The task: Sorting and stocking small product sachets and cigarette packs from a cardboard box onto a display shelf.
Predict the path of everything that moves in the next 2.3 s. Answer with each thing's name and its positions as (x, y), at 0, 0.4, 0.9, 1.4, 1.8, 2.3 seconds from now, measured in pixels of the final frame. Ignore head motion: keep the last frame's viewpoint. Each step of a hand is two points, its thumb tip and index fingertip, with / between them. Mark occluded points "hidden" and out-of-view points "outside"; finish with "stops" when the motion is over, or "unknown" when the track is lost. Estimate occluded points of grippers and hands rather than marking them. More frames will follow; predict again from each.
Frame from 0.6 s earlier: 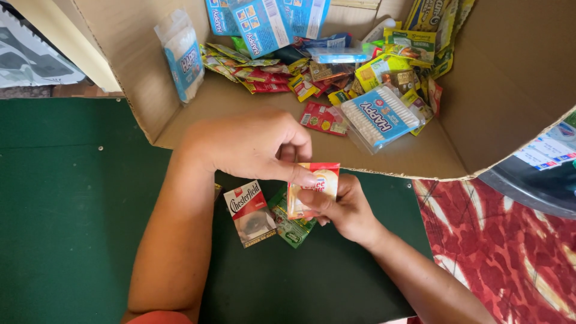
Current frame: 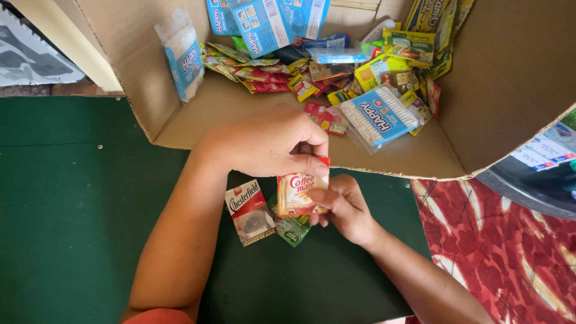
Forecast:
red and cream Coffee-mate sachets: (302, 189) (302, 195) (305, 188) (314, 180) stops
left hand: (324, 175)/(315, 169) (328, 176)/(315, 171) (332, 177)/(317, 168) (304, 186)/(314, 159) (302, 185)/(312, 167) (307, 175)/(307, 167)
right hand: (320, 193)/(311, 211) (312, 207)/(303, 216) (312, 198)/(302, 208) (308, 207)/(304, 201) (311, 210)/(302, 194) (306, 208)/(302, 197)

